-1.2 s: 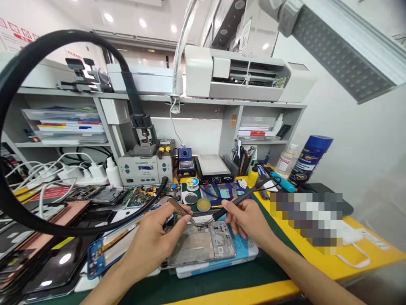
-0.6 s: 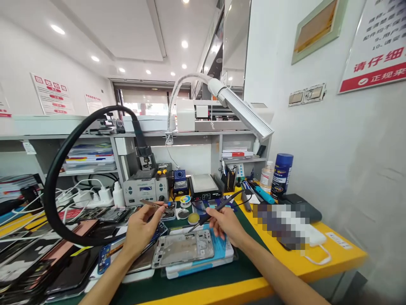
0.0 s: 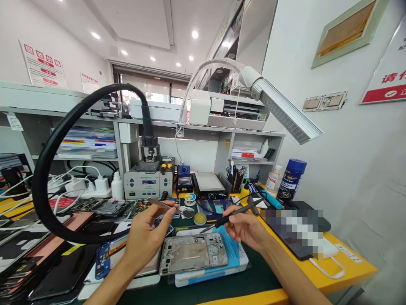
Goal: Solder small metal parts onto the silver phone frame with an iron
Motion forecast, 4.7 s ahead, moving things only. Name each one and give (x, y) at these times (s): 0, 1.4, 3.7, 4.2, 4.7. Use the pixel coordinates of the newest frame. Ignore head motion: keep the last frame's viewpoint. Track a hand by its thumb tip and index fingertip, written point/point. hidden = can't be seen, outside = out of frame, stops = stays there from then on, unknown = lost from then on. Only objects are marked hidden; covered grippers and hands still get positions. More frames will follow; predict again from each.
black soldering iron: (236, 213) (194, 161) hidden hidden hidden
metal tweezers: (162, 206) (145, 195) (182, 198) (186, 207) (214, 209)
left hand: (174, 209)/(173, 205) (159, 196)/(157, 193) (191, 210)/(186, 197) (194, 220)/(191, 207) (224, 215)/(217, 210)
right hand: (225, 214)/(219, 213) (185, 161)/(188, 159) unknown

